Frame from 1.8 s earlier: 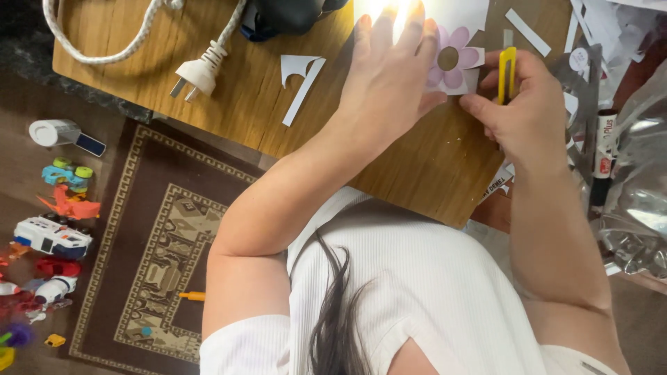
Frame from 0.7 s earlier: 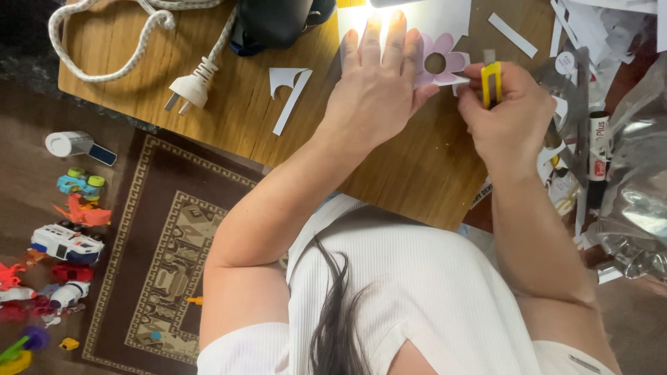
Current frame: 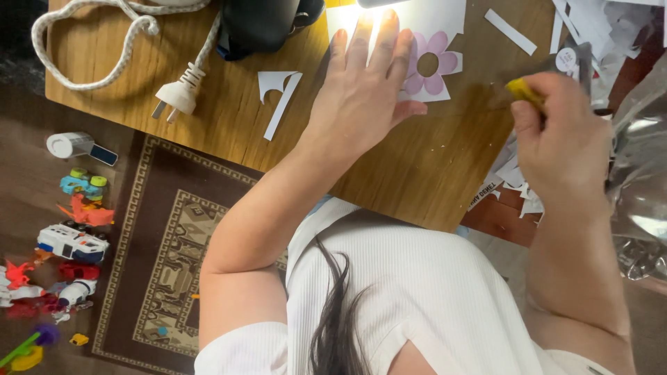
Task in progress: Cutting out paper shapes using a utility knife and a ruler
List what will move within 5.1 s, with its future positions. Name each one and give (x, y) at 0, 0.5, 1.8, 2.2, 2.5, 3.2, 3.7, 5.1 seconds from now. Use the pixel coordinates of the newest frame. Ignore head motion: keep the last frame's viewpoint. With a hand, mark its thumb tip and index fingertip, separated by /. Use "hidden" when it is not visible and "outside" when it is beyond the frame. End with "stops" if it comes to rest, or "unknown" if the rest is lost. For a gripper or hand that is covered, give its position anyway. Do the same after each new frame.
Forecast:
yellow utility knife: (524, 93) (460, 100) (453, 98) (453, 95) (453, 96) (453, 97) (453, 95) (471, 68)
right hand: (520, 101)/(535, 81) (476, 121)/(471, 90) (468, 121)/(460, 95) (472, 131)/(460, 94) (473, 128)/(460, 95) (473, 124)/(461, 95) (474, 129)/(458, 95) (458, 75)/(472, 71)

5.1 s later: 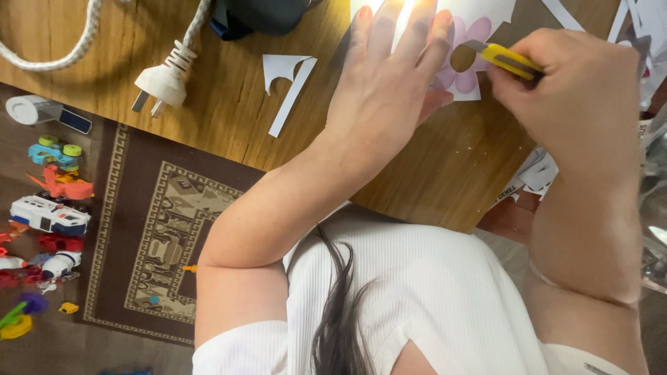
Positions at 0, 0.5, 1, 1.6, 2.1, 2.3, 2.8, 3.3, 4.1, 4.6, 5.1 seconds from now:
yellow utility knife: (511, 61) (514, 72) hidden hidden hidden hidden (544, 89) (556, 101) (483, 97) (482, 95) (479, 91)
left hand: (447, 94)/(442, 17) (441, 92)/(443, 16) (436, 92)/(443, 18) (436, 90)/(441, 17) (436, 92)/(441, 18) (437, 92)/(442, 18) (436, 95)/(442, 18) (431, 88)/(442, 26) stops
right hand: (493, 68)/(511, 65) (545, 75)/(517, 63) (516, 69)/(494, 73) (513, 65)/(492, 72) (508, 70)/(491, 76) (514, 67)/(490, 73) (538, 97)/(537, 80) (514, 118)/(564, 89) (505, 121)/(493, 93) (509, 126)/(490, 95) (517, 127)/(487, 95)

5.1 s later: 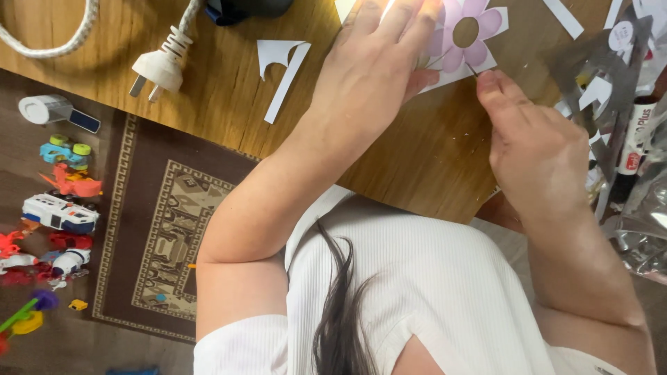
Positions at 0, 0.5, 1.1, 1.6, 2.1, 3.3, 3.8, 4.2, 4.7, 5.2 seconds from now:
yellow utility knife: (475, 75) (494, 69) (520, 62) (511, 38) (511, 40) (504, 45) (593, 79) (579, 83) (512, 79) (508, 89)
white card with pink flower: (447, 40) (449, 38) (468, 53) (465, 50) (464, 50) (464, 50) (463, 49) (460, 50) (456, 54) (453, 57)
small triangular paper scrap: hidden hidden hidden hidden hidden hidden (509, 46) (550, 54) (545, 47) (545, 47)
left hand: (428, 73)/(435, 7) (431, 74)/(438, 7) (445, 89)/(469, 17) (448, 87)/(465, 20) (450, 87)/(464, 20) (446, 88)/(461, 17) (447, 96)/(463, 17) (439, 98)/(451, 17) (434, 99)/(452, 19) (419, 95)/(455, 31)
right hand: (514, 111)/(484, 79) (571, 133)/(551, 88) (533, 85)/(531, 43) (533, 73)/(521, 33) (533, 71)/(522, 33) (529, 97)/(513, 51) (585, 94)/(600, 37) (577, 99)/(596, 46) (528, 97)/(524, 58) (521, 105)/(516, 71)

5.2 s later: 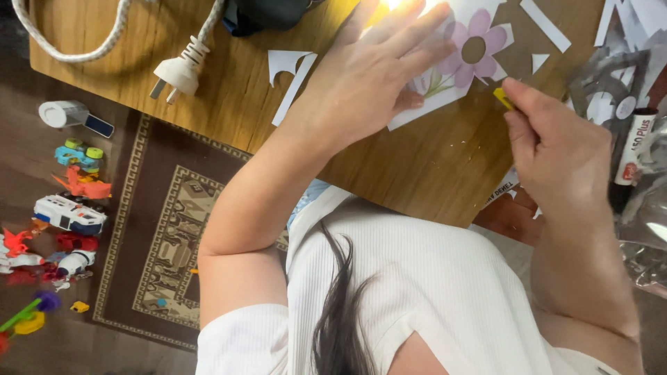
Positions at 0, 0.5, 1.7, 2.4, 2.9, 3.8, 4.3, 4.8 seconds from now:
yellow utility knife: (503, 98) (474, 101) hidden hidden (577, 93) (620, 140) (619, 133) outside
white card with pink flower: (450, 67) (448, 65) (443, 67) (443, 67) (447, 68) (453, 79) (454, 83) (446, 67)
dark transparent triangular ruler: (610, 92) (610, 92) (610, 92) (610, 92) (610, 92) (610, 92) (643, 107) (651, 103)
left hand: (419, 102)/(452, 43) (413, 94)/(449, 43) (411, 93)/(447, 42) (412, 94)/(443, 45) (418, 71)/(450, 41) (442, 113)/(445, 55) (459, 168)/(456, 103) (452, 170)/(454, 91)
right hand: (515, 114)/(511, 82) (497, 114)/(481, 95) (515, 115)/(480, 92) (536, 111)/(490, 94) (582, 115)/(591, 73) (595, 143)/(635, 130) (621, 142)/(634, 138) (653, 134)/(666, 98)

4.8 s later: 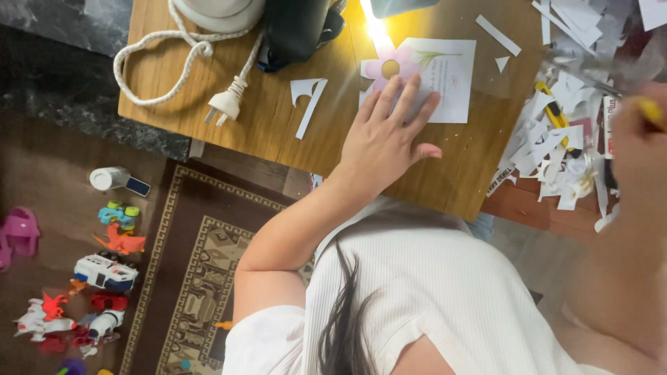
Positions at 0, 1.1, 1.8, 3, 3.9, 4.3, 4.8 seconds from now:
yellow utility knife: (648, 109) (478, 76) (488, 93) (504, 109) (516, 114) stops
white card with pink flower: (423, 77) (415, 64) (422, 103) stops
dark transparent triangular ruler: (589, 79) (438, 69) (431, 96) stops
left hand: (445, 156)/(434, 95) (421, 85)/(440, 63) (410, 136)/(405, 70) (416, 126)/(411, 79) stops
right hand: (612, 110)/(609, 79) (460, 75)/(461, 40) (473, 113)/(489, 81) (516, 88)/(492, 81) (505, 104)/(502, 86) (504, 102)/(503, 85) (500, 98)/(504, 82)

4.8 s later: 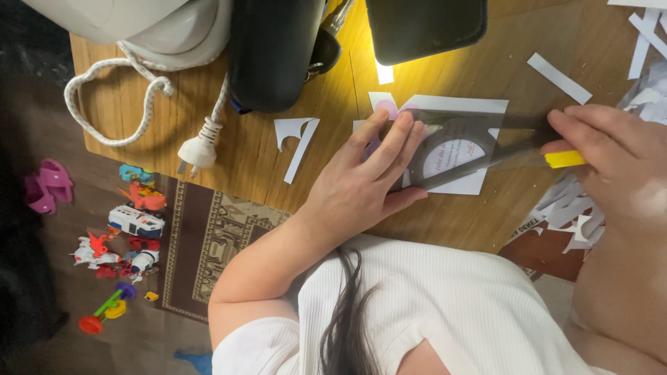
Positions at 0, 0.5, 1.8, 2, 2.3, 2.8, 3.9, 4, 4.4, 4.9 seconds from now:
yellow utility knife: (564, 159) (565, 156) (442, 112) (440, 114) (441, 113) (451, 112) (552, 25) (607, 25) (540, 111) outside
dark transparent triangular ruler: (459, 145) (459, 144) (450, 147) (449, 147) (451, 146) (452, 147) (463, 147) (463, 147) (464, 148) (631, 81)
white paper strip with slanted end: hidden hidden hidden hidden hidden (436, 101) (471, 93) (533, 83) (572, 123) (572, 123)
narrow white paper strip: (560, 79) (560, 79) (560, 79) (560, 79) (560, 79) (560, 79) (539, 70) (559, 71) hidden hidden
left hand: (429, 186)/(422, 126) (430, 188)/(423, 126) (421, 190)/(429, 123) (421, 192)/(430, 123) (421, 191)/(433, 122) (420, 190)/(435, 123) (422, 186)/(437, 125) (420, 186)/(437, 126) (425, 199)/(423, 134) (403, 165)/(416, 137)
right hand: (549, 132)/(558, 118) (557, 127)/(556, 116) (504, 103)/(454, 101) (502, 104)/(454, 104) (499, 103)/(455, 103) (531, 112)/(470, 107) (499, 78)/(559, 64) (549, 65)/(605, 51) (502, 169)/(557, 112) outside/(656, 138)

